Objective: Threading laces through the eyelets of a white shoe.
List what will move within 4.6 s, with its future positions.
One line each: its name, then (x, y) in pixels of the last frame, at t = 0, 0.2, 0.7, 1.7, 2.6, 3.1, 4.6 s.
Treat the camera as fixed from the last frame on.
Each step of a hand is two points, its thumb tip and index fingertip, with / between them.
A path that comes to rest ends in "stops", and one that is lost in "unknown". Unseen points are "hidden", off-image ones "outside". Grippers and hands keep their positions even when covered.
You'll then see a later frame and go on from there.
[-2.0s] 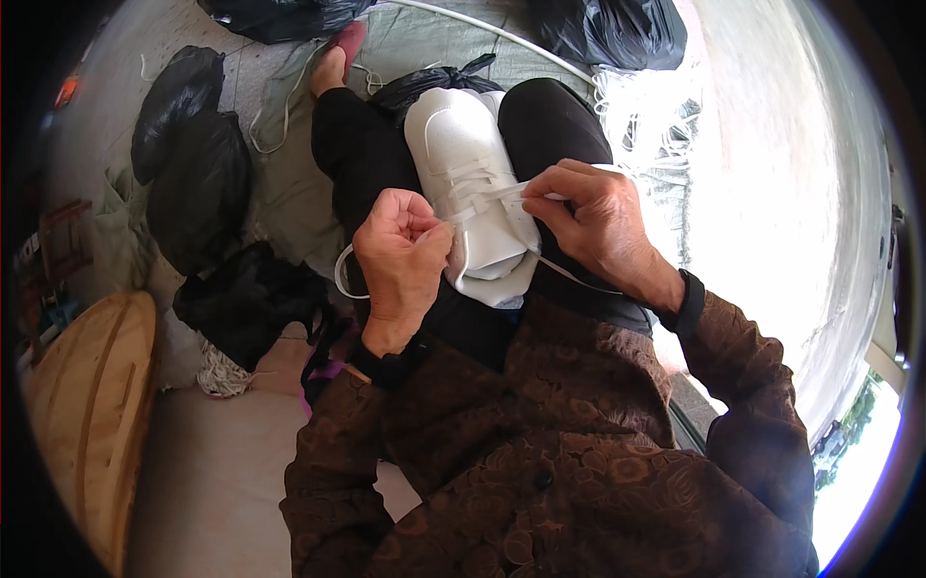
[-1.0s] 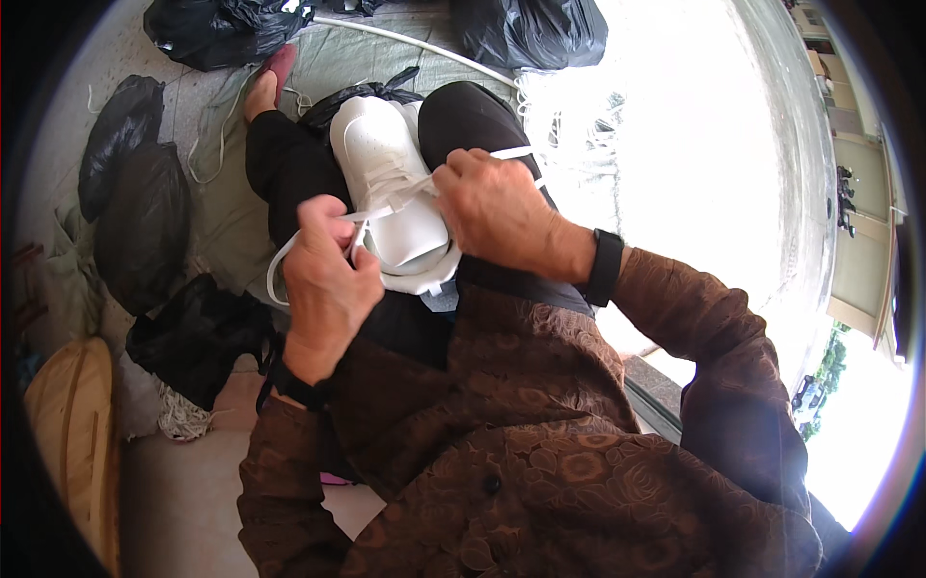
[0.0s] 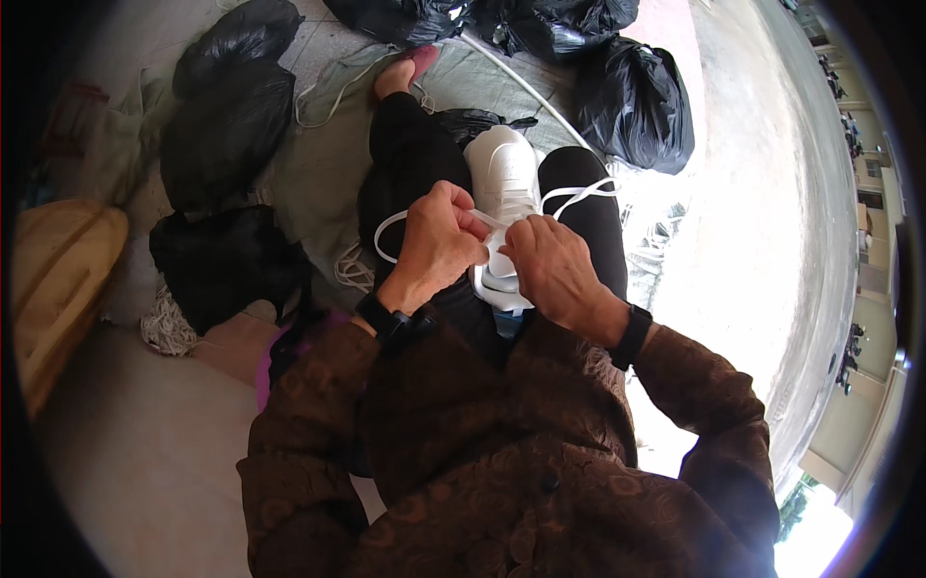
white shoe upper: (502, 202) (504, 196) (522, 187) (512, 215) (514, 217) (509, 214) (515, 200)
white flat shoelace: (499, 218) (501, 212) (511, 213) (521, 224) (507, 225) (486, 228) (518, 207)
left hand: (483, 253)/(470, 209) (486, 247)/(473, 206) (525, 273)/(521, 265) (506, 264)/(496, 221) (281, 170)/(310, 176) (234, 206)/(240, 212) (498, 252)/(503, 213)
right hand: (508, 254)/(519, 242) (498, 248)/(507, 237) (557, 232)/(565, 235) (556, 260)/(553, 240) (542, 250)/(551, 244) (556, 248)/(554, 228) (511, 253)/(518, 239)

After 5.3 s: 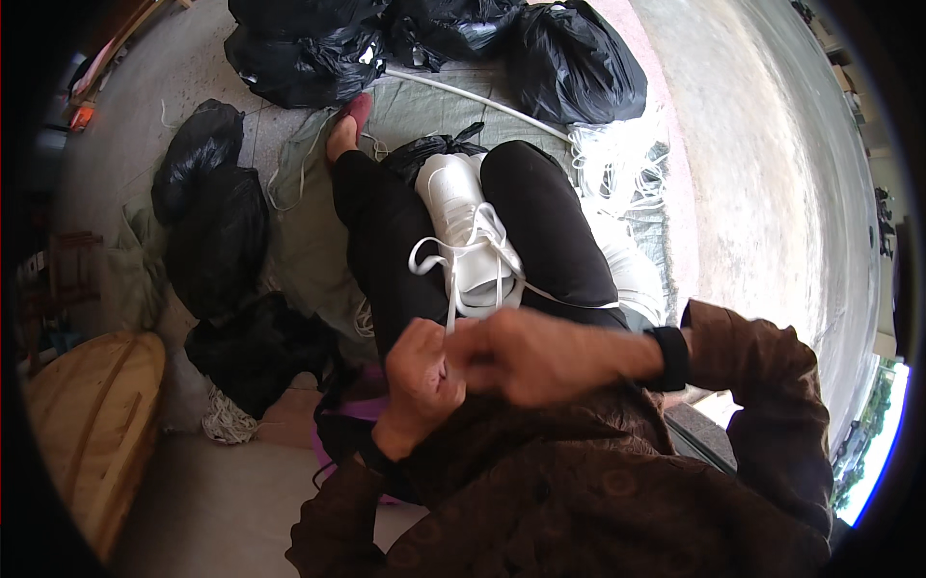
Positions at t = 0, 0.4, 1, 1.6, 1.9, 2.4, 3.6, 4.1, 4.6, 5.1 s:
white flat shoelace: (466, 250) (478, 248) (470, 250) (475, 256) (473, 250) (468, 244) (459, 249) (468, 249) (466, 243) (474, 232)
left hand: (465, 354)/(466, 334) (465, 311)/(464, 359) (448, 269)/(428, 238) (455, 260)/(453, 272) (410, 265)/(403, 289) (445, 260)/(435, 255) (235, 277)/(244, 305) (415, 283)/(418, 277) (443, 274)/(431, 268) (463, 282)/(467, 256)
right hand: (472, 379)/(458, 374) (668, 175)/(667, 188) (518, 253)/(520, 246) (525, 256)/(537, 255) (563, 218)/(573, 216) (502, 262)/(510, 244) (518, 246)/(518, 242) (523, 263)/(510, 248) (512, 252)/(510, 244) (506, 265)/(507, 249)

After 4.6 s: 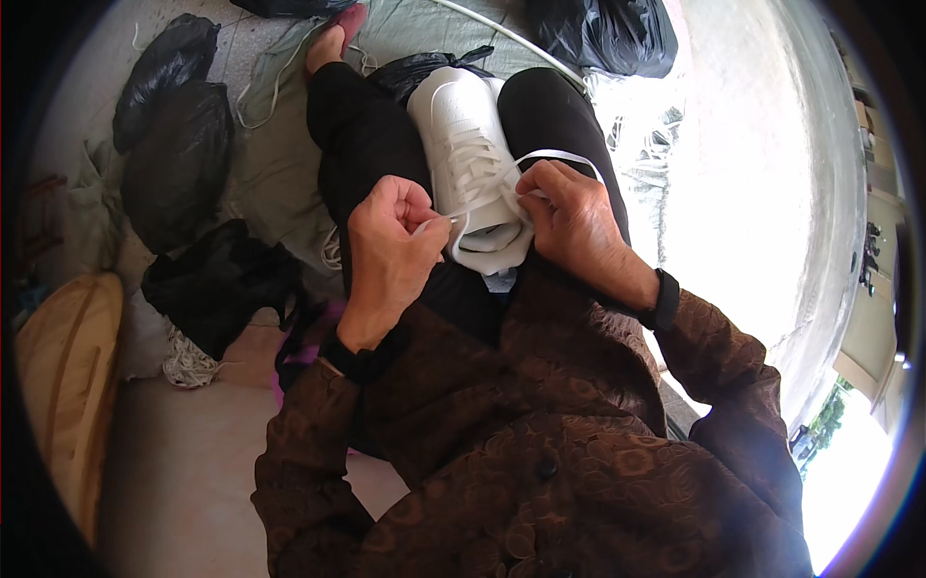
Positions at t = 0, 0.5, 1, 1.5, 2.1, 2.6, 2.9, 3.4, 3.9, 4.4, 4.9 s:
white shoe upper: (467, 171) (476, 156) (478, 140) (518, 141) (465, 120) (474, 162) (480, 165) (476, 163) (469, 161) (471, 167) (474, 182)
white flat shoelace: (476, 181) (489, 169) (529, 148) (530, 185) (481, 297) (471, 206) (487, 204) (477, 205) (481, 204) (486, 183) hidden
left hand: (442, 215)/(429, 206) (468, 228)/(480, 198) (432, 232)/(449, 210) (496, 207)/(496, 212) (382, 264)/(373, 260) (491, 285)/(508, 230) (442, 264)/(435, 249) (462, 255)/(472, 244) (474, 300)/(469, 285) (451, 221)/(460, 225) (470, 126)/(485, 107)
right hand: (528, 199)/(529, 190) (519, 213)/(526, 196) (494, 223)/(497, 209) (532, 226)/(540, 223) (449, 271)/(447, 321) (440, 408)/(440, 418) (546, 214)/(548, 215) (476, 318)/(472, 300) (520, 190)/(509, 180) (512, 198)/(510, 180) (621, 282)/(638, 275)

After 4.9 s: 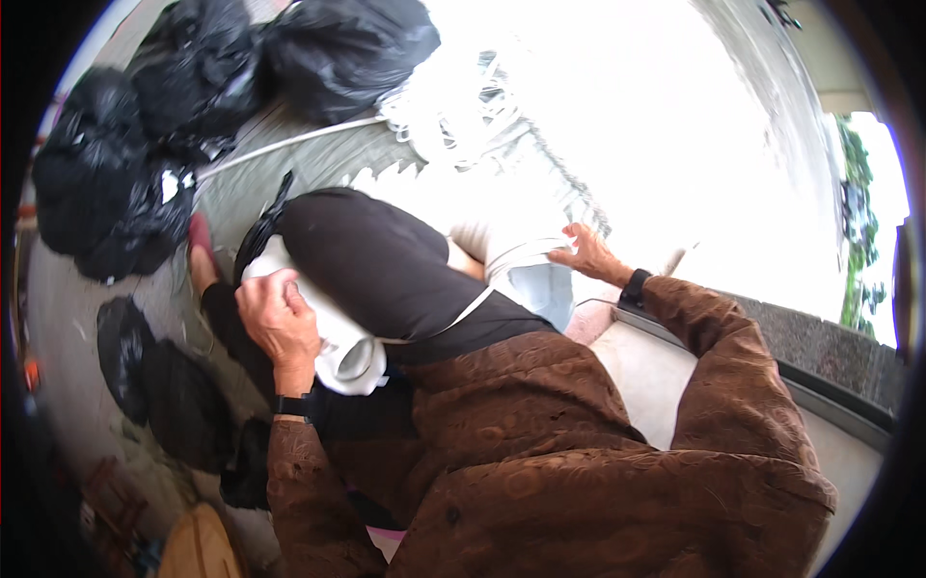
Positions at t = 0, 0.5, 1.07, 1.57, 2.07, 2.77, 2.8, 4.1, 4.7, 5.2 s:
white shoe upper: (326, 325) (360, 327) (360, 327) (360, 327) (360, 327) hidden hidden hidden hidden hidden
white shoe upper: (538, 286) (574, 268) (218, 395) (231, 404) (321, 342) (310, 327) (308, 324) (298, 314) stops
white shoe upper: (524, 257) (549, 217) (322, 318) (326, 337) (522, 153) (512, 200) stops
white flat shoelace: hidden hidden hidden hidden hidden hidden hidden hidden (343, 240) (341, 413)
left hand: (292, 288)/(284, 272) (355, 286)/(339, 268) (340, 408)/(307, 385) (291, 445)/(279, 412) (263, 390)/(276, 367) (353, 397)/(303, 390) (364, 397)/(314, 387) (308, 383)/(291, 372) (294, 419)/(296, 329) (350, 531)/(375, 506)
right hand: (550, 255)/(566, 231) (591, 226)/(580, 209) (494, 297)/(467, 284) (389, 425)/(379, 322) (585, 181)/(563, 185) (406, 388)/(398, 380) (393, 381)/(389, 373) (438, 157)/(427, 153) (367, 366)/(345, 362) (432, 469)/(415, 485)

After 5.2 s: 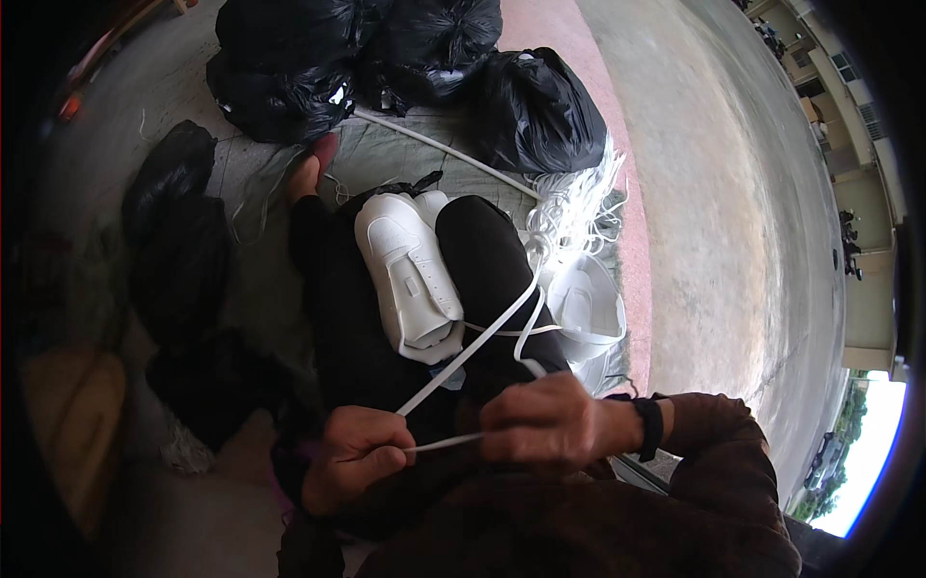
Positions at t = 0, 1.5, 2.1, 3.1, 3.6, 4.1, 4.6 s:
white flat shoelace: (470, 351) (419, 339) (418, 252) (400, 248) (400, 246) (404, 254) (409, 237)
left hand: (407, 458)/(404, 458) (169, 381)/(170, 367) (322, 319)/(334, 305) (384, 266)/(359, 258) (381, 274)/(354, 259) (398, 305)/(371, 264) (390, 267)/(387, 226)
right hand: (507, 437)/(497, 441) (588, 308)/(590, 304) (490, 296)/(502, 313) (433, 230)/(432, 244) (432, 248)/(436, 247) (430, 248)/(438, 241) (425, 245)/(436, 235)

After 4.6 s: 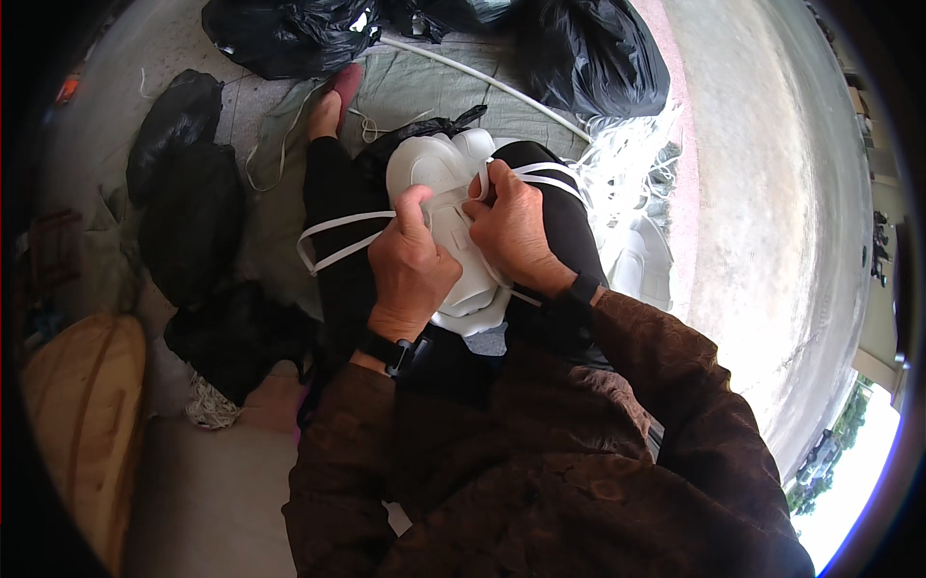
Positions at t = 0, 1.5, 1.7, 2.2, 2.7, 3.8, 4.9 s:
white shoe upper: (450, 231) (454, 253) (452, 243) (460, 242) (468, 242) (476, 250) (448, 342)
white flat shoelace: (451, 198) (467, 194) (480, 172) (469, 207) (449, 224) (462, 204) (437, 234)
left hand: (428, 234)/(425, 188) (430, 251)/(401, 204) (418, 242)/(403, 208) (464, 291)/(481, 266) (455, 275)/(469, 300) (441, 236)/(430, 231) (336, 311)/(370, 244)
right hand: (470, 205)/(483, 194) (486, 265)/(489, 242) (444, 239)/(443, 207) (487, 316)/(483, 270) (477, 238)/(485, 192) (479, 233)/(477, 218) (444, 166)/(443, 164)

